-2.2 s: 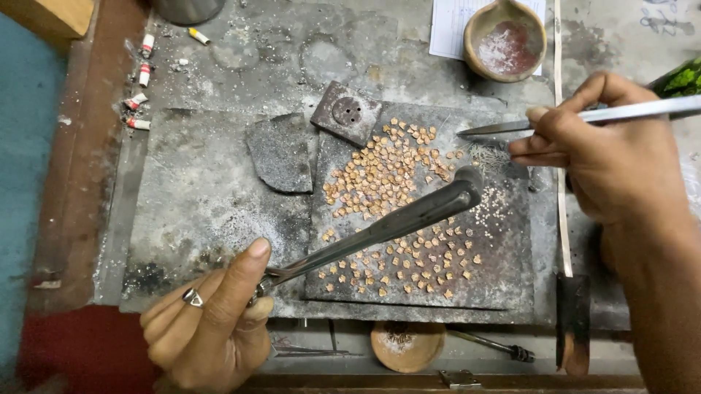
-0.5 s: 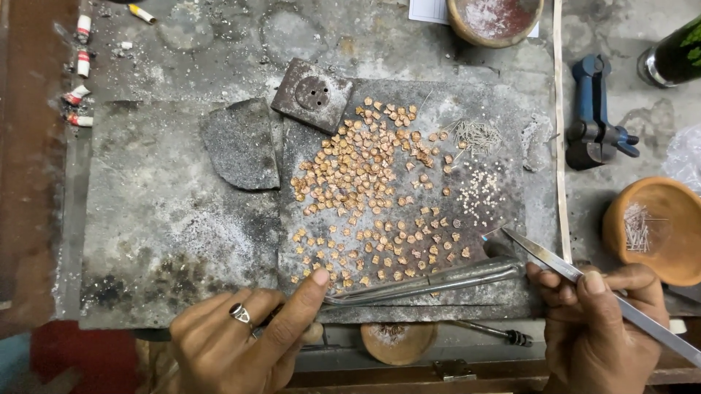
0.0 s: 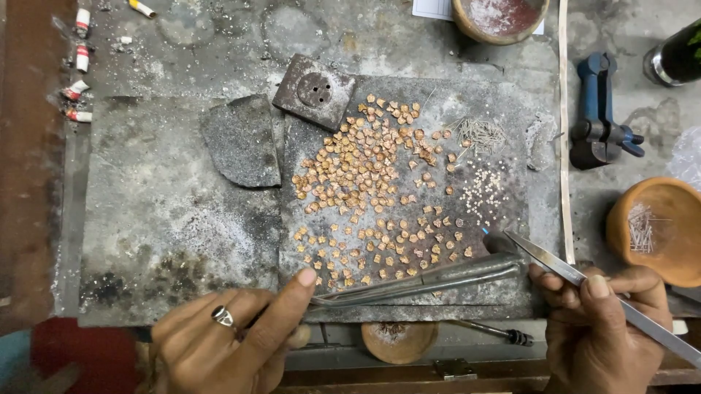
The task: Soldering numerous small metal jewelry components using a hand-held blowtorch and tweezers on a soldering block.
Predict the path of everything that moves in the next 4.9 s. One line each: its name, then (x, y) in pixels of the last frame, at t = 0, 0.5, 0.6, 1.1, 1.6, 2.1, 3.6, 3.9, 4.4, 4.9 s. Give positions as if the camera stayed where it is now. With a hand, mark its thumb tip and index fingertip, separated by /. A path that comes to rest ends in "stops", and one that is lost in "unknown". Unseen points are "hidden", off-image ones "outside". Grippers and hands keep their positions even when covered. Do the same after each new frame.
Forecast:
metal hand-held blowtorch: (407, 286) (415, 289) (415, 289) (388, 284) (390, 295) (403, 297) (399, 298) (400, 297) (392, 295) (399, 293)
long steel tweezers: (605, 297) (603, 298) (603, 298) (598, 301) (591, 305) (589, 301) (590, 302) (590, 302) (591, 302) (596, 301)
left hand: (302, 313)/(309, 277) (313, 320)/(321, 280) (314, 315)/(321, 279) (274, 320)/(275, 276) (283, 320)/(287, 285) (299, 325)/(298, 287) (299, 323)/(305, 284) (299, 324)/(305, 284) (275, 315)/(287, 284) (294, 325)/(302, 281)
right hand: (596, 281)/(607, 297) (590, 281)/(609, 296) (589, 281)/(608, 296) (590, 289)/(604, 298) (575, 287)/(584, 294) (574, 286)/(580, 291) (570, 285)/(576, 285) (570, 286)/(576, 285) (573, 285)/(577, 285) (581, 282)/(584, 286)

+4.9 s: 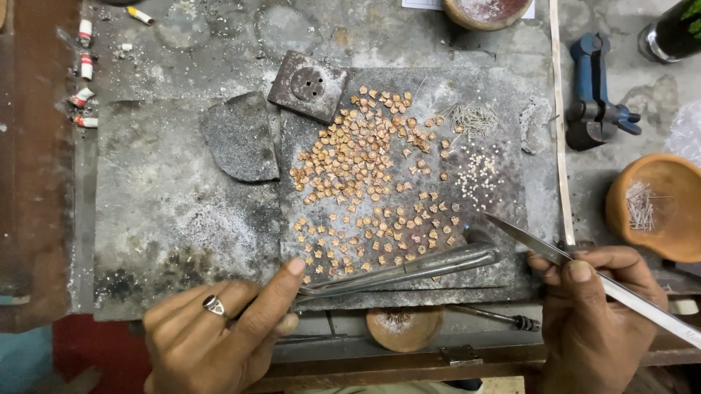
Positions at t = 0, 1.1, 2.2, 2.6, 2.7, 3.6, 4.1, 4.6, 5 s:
metal hand-held blowtorch: (392, 275) (325, 224) (403, 256) (404, 256) (402, 253) (398, 253) (399, 259) (407, 264) (408, 265)
long steel tweezers: (594, 279) (602, 146) (620, 254) (618, 257) (617, 259) (612, 256) (614, 261) (609, 257) (608, 257)
left hand: (293, 308)/(298, 266) (208, 307)/(193, 256) (299, 299)/(303, 256) (301, 301)/(308, 257) (299, 301)/(303, 256) (292, 289)/(299, 254) (295, 292)/(298, 258) (307, 302)/(315, 257) (309, 307)/(315, 257)
right hand: (577, 261)/(582, 265) (587, 138)/(597, 133) (609, 234)/(616, 257) (597, 238)/(604, 250) (594, 240)/(601, 249) (586, 236)/(595, 248) (596, 243)/(602, 261) (593, 242)/(601, 256) (590, 241)/(598, 255)

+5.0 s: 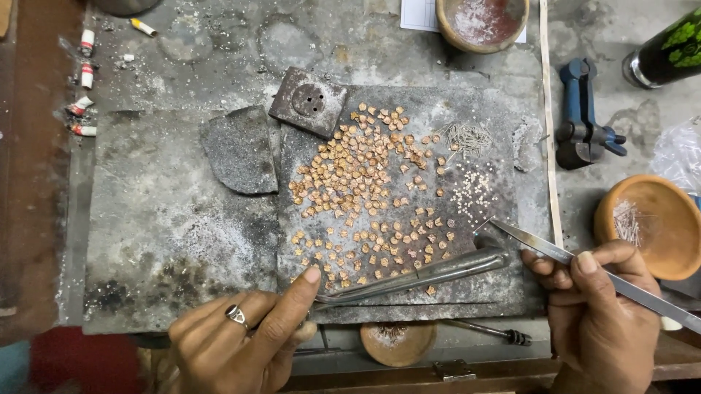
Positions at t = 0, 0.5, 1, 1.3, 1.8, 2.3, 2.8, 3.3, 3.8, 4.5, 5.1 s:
metal hand-held blowtorch: (406, 281) (407, 280) (407, 280) (395, 279) (385, 289) (384, 287) (387, 286) (388, 285) (391, 285) (390, 284) (304, 249)
long steel tweezers: (598, 274) (596, 273) (595, 273) (606, 304) (550, 325) (540, 323) (539, 321) (538, 320) (538, 321) (540, 320) (546, 351)
left hand: (307, 323)/(314, 272) (309, 322)/(316, 273) (309, 323)/(316, 273) (287, 307)/(294, 276) (287, 321)/(289, 281) (289, 314)/(288, 281) (294, 316)/(293, 280) (296, 314)/(295, 279) (296, 313)/(297, 278) (299, 311)/(294, 279) (197, 308)/(172, 278)
right hand: (580, 258)/(589, 272) (582, 259)/(588, 273) (581, 256)/(589, 272) (590, 278)/(599, 294) (545, 329)/(567, 330) (538, 330)/(562, 330) (538, 326)/(562, 327) (538, 324)/(556, 322) (538, 323)/(558, 323) (536, 322)/(555, 322) (584, 386)/(573, 362)

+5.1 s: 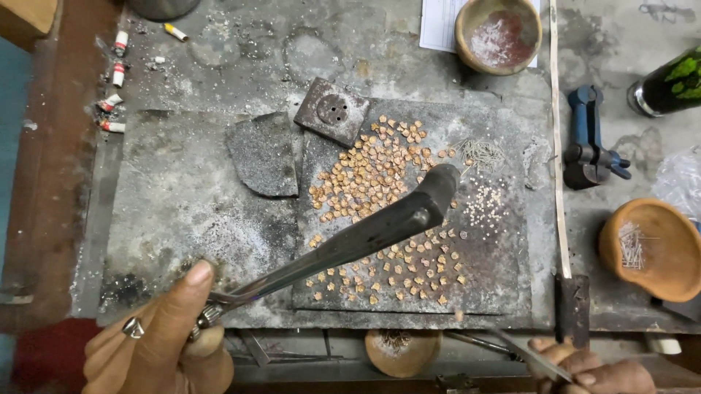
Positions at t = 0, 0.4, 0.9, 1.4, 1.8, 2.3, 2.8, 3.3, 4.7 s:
metal hand-held blowtorch: (326, 254) (347, 242) (351, 245) (348, 242) (397, 282) (425, 282) (432, 281) (431, 280) (376, 288)
long steel tweezers: (553, 368) (620, 249) (591, 111) (597, 114) (625, 302) (614, 307) (608, 303) (606, 304) (577, 332)
left hand: (219, 306)/(203, 274) (237, 317)/(221, 264) (241, 319)/(233, 263) (234, 325)/(228, 262) (283, 331)/(287, 277) (329, 312)/(336, 272) (336, 315)/(343, 273) (339, 317)/(346, 270) (269, 323)/(271, 280)
right hand: outside/(580, 380) (613, 255)/(619, 246) (555, 96)/(583, 108) (558, 112)/(584, 120) (614, 284)/(628, 290) (591, 283)/(601, 302) (590, 282)/(597, 295) (589, 281)/(595, 296) (563, 311)/(577, 325)

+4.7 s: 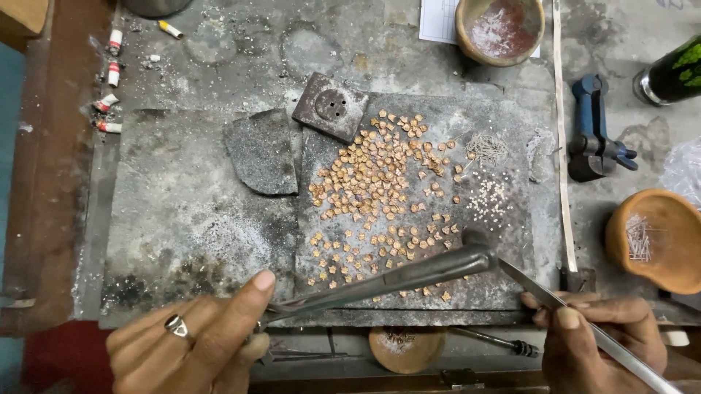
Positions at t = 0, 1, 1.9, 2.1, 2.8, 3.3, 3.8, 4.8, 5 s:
metal hand-held blowtorch: (375, 286) (388, 305) (400, 306) (400, 310) (407, 307) (407, 306) (409, 305) (323, 256) (334, 252)
long steel tweezers: (580, 326) (575, 333) (579, 334) (578, 342) (557, 343) (556, 343) (557, 341) (612, 338) (618, 179)
left hand: (266, 323)/(267, 279) (291, 325)/(295, 292) (305, 329)/(310, 293) (304, 328)/(310, 296) (308, 324)/(312, 293) (308, 322)/(314, 291) (311, 321)/(314, 290) (193, 313)/(185, 286) (210, 321)/(198, 279)
right hand: (566, 305)/(581, 319) (562, 317)/(575, 329) (566, 318)/(581, 332) (566, 331)/(578, 338) (551, 344)/(567, 345) (550, 342)/(565, 346) (549, 341)/(566, 344) (620, 353)/(625, 328) (606, 174)/(612, 175)

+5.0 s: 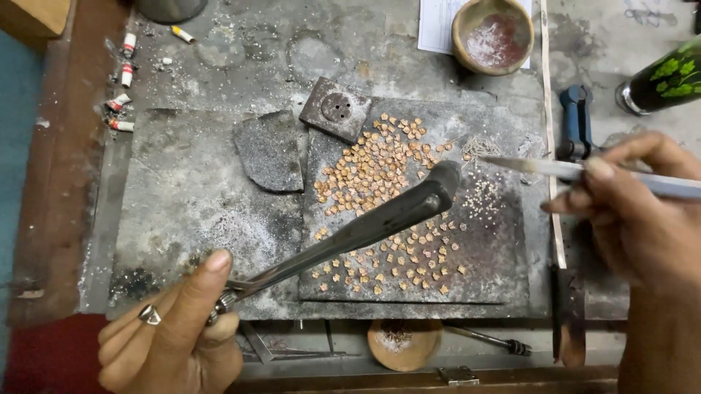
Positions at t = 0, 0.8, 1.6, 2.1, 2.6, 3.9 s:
metal hand-held blowtorch: (342, 240) (369, 244) (434, 270) (435, 266) (435, 267) (390, 295)
long steel tweezers: (602, 176) (603, 121) (610, 288) (607, 289) (606, 286) (586, 335)
left hand: (226, 302)/(216, 262) (265, 302)/(264, 253) (345, 299)/(351, 262) (350, 299)/(354, 262) (354, 300)/(357, 262) (294, 303)/(298, 282)
right hand: (592, 172)/(597, 173) (563, 111)/(586, 123) (596, 271)/(599, 287) (595, 271)/(600, 284) (594, 270)/(598, 283) (579, 323)/(587, 330)

